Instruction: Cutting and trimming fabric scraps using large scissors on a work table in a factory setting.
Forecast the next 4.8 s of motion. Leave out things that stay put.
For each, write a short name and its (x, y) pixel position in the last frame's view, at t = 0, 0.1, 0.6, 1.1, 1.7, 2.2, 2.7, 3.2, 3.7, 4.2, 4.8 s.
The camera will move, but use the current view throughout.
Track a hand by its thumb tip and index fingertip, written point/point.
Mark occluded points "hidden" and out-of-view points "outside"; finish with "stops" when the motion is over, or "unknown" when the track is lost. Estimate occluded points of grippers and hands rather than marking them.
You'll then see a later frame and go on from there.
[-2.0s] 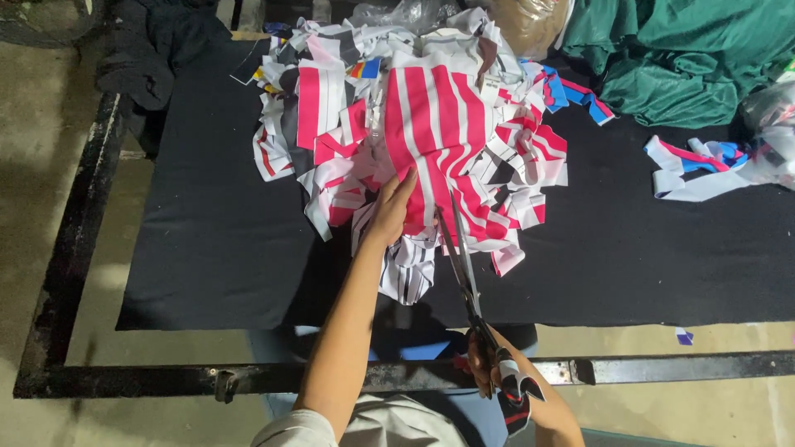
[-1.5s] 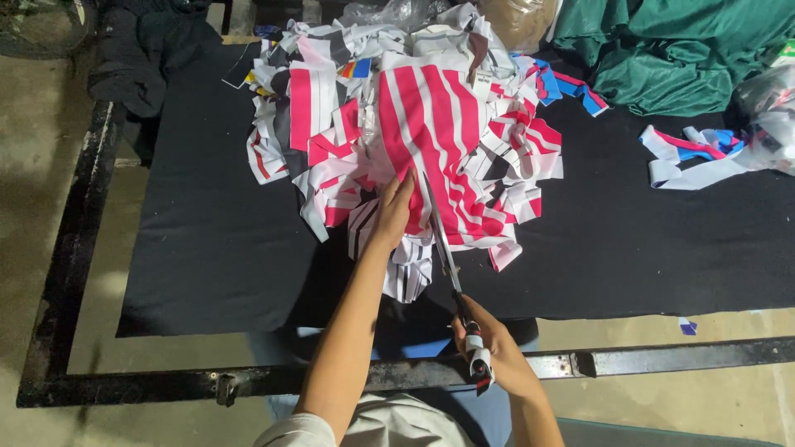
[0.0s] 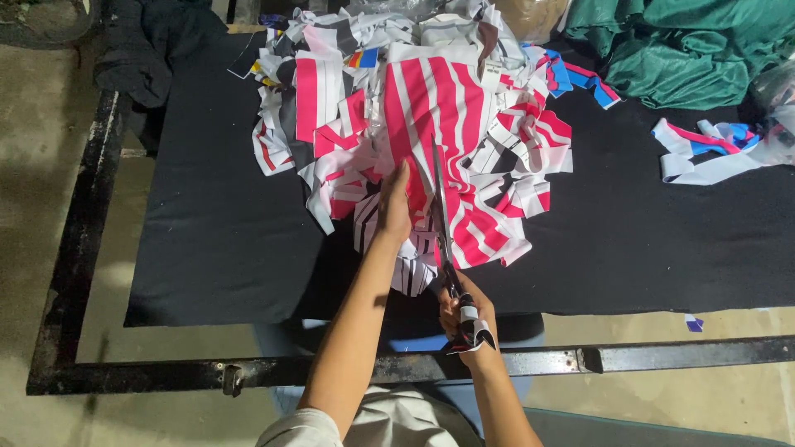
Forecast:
left hand: (409, 160)/(408, 151) (408, 159)/(411, 148) (403, 165)/(418, 157) (404, 166)/(420, 156) (410, 162)/(421, 160) (404, 155)/(415, 170) (414, 156)/(422, 167) (418, 157)/(419, 149) (410, 159)/(417, 173) stops

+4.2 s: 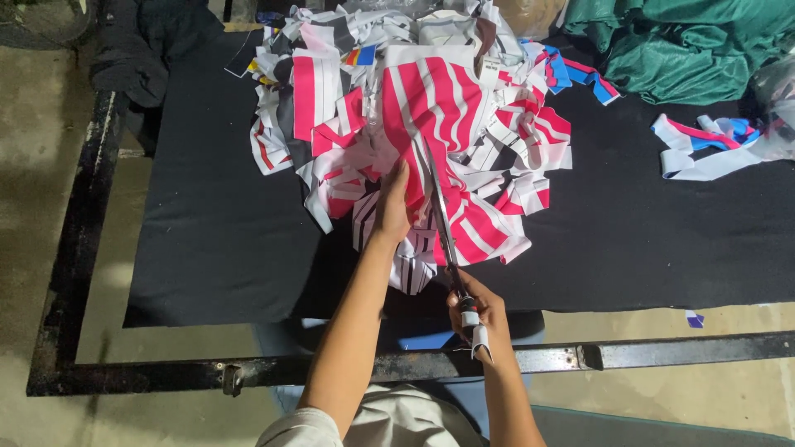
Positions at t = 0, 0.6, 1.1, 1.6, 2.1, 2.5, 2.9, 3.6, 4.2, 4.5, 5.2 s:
large tailor's scissors: (450, 250) (451, 251) (451, 251) (452, 251) (453, 244) (452, 236) stops
left hand: (405, 157)/(420, 172) (406, 158)/(420, 169) (407, 160)/(419, 171) (414, 161)/(424, 168) (418, 164)/(422, 156) (424, 166)/(422, 152) (417, 162)/(416, 146) stops
right hand: (449, 298)/(446, 274) (446, 297)/(447, 270) (444, 298)/(448, 273) (443, 301)/(446, 277) (446, 291)/(445, 287) (448, 280)/(448, 283) (444, 274)/(443, 282) stops

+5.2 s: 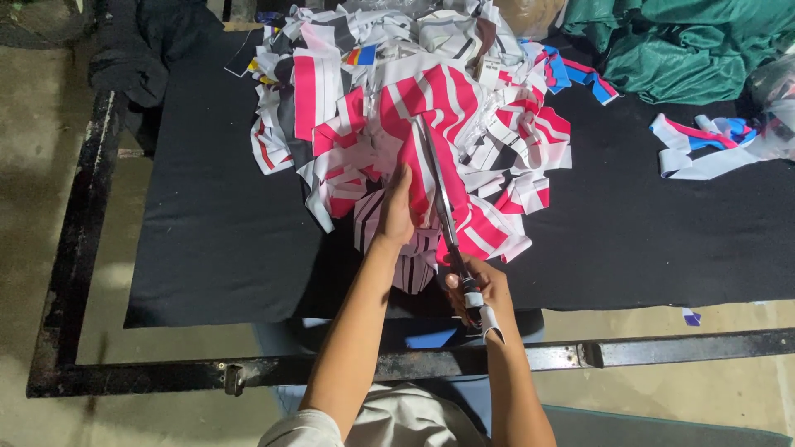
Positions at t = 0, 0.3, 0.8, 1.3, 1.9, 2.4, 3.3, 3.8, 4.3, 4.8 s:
large tailor's scissors: (450, 232) (452, 235) (541, 276) (604, 212) (594, 207) stops
pink and white striped fabric piece: (435, 154) (435, 154) (433, 148) (435, 147) (433, 150) (436, 147) (434, 157) (433, 151) (429, 196) (450, 220)
left hand: (418, 165)/(420, 144) (421, 158)/(416, 141) (399, 160)/(407, 150) (408, 163)/(397, 156) (408, 160)/(410, 156) (404, 154)/(403, 148) (396, 160)/(386, 146) (407, 149)/(394, 145) (428, 154)/(405, 132) (459, 207)/(450, 162)
right hand: (441, 271)/(444, 277) (441, 277)/(444, 279) (554, 337)/(545, 297) (589, 240)/(604, 241) (568, 234)/(590, 224) (479, 188)/(489, 167) (448, 225)/(458, 225) (439, 239)/(440, 241) (435, 232)/(439, 238) (468, 215)/(471, 207)

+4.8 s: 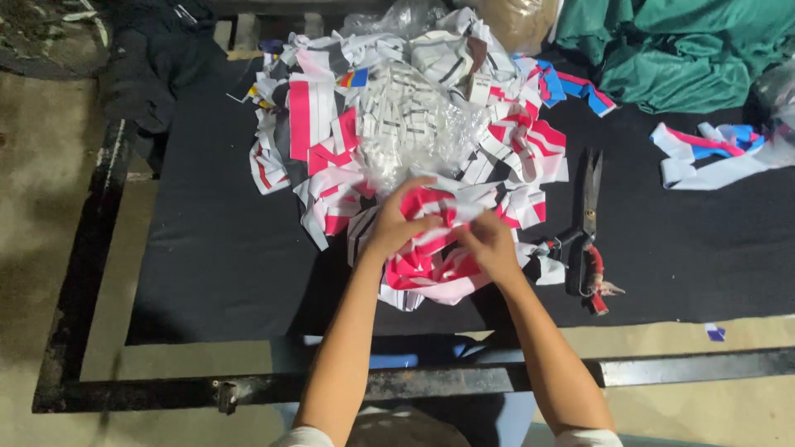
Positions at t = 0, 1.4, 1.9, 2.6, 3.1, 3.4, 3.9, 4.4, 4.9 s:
pink and white striped fabric piece: (437, 240) (450, 242) (449, 243) (453, 212) (452, 186) (452, 188) (450, 200) (447, 225) (484, 118)
left hand: (445, 227)/(435, 182) (432, 201)/(419, 198) (405, 188)/(395, 183) (403, 146)/(387, 114) (405, 152)/(385, 136) (426, 182)/(401, 167) (413, 178)/(411, 175) (432, 194)/(425, 204) (427, 81)/(399, 119)
right hand: (457, 234)/(459, 226) (490, 224)/(494, 215) (508, 207)/(500, 217) (512, 141)/(509, 145) (493, 155)/(513, 139) (470, 206)/(484, 194) (494, 209)/(490, 203) (477, 193)/(463, 205) (558, 73)/(559, 57)

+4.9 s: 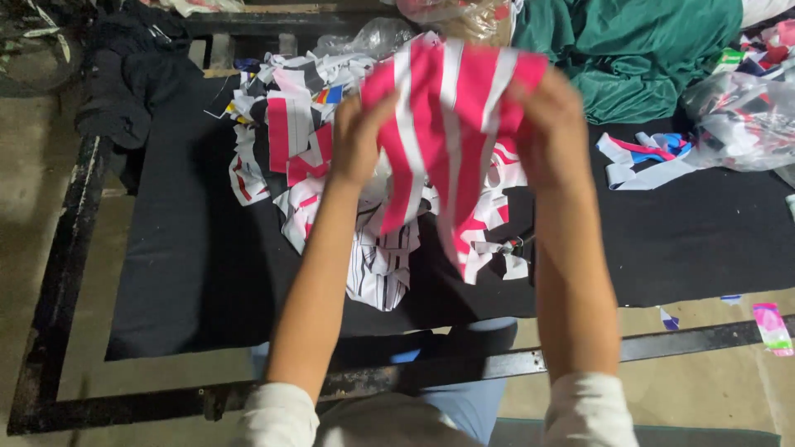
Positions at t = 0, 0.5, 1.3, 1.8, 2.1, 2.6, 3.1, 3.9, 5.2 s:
large tailor's scissors: (546, 219) (546, 219) (546, 219) (546, 219) (546, 219) (546, 219) (544, 212) (536, 199) (528, 204)
pink and white striped fabric piece: (447, 130) (448, 140) (405, 168) (412, 176) (417, 174) (422, 177) (417, 176) (420, 179) (412, 180)
left hand: (397, 100)/(374, 132) (393, 79)/(388, 98) (362, 137)/(341, 115) (381, 175)/(368, 154) (394, 188)/(390, 166) (393, 185)/(382, 167) (389, 184)/(378, 163) (402, 194)/(386, 190) (389, 179)/(388, 186)
right hand: (505, 92)/(505, 79) (531, 72)/(522, 80) (449, 98)/(481, 80) (447, 209)/(446, 184) (446, 212)/(445, 193) (487, 201)/(490, 185) (521, 232)/(533, 230) (527, 235)/(542, 225) (525, 206)/(523, 215)

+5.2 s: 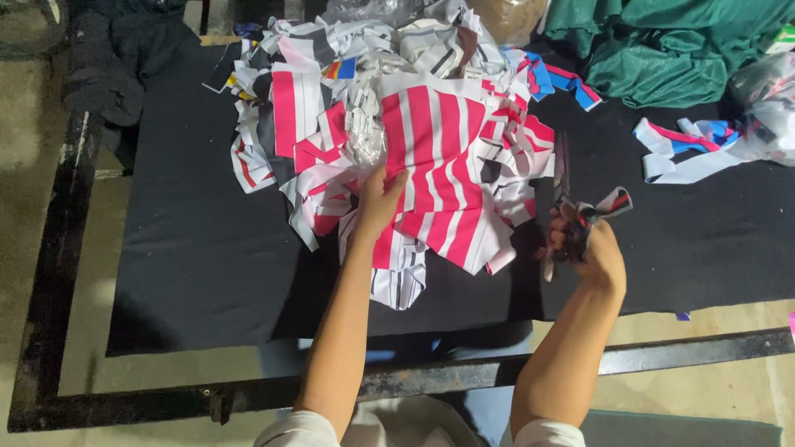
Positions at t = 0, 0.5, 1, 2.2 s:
large tailor's scissors: (563, 205) (484, 272) (444, 280) (428, 255)
left hand: (411, 173)/(408, 180) (399, 171)/(394, 164) (401, 172)/(397, 163) (390, 173)/(394, 173)
right hand: (559, 206)/(555, 215) (522, 318)/(474, 291) (474, 333)/(433, 310) (425, 290)/(424, 304)

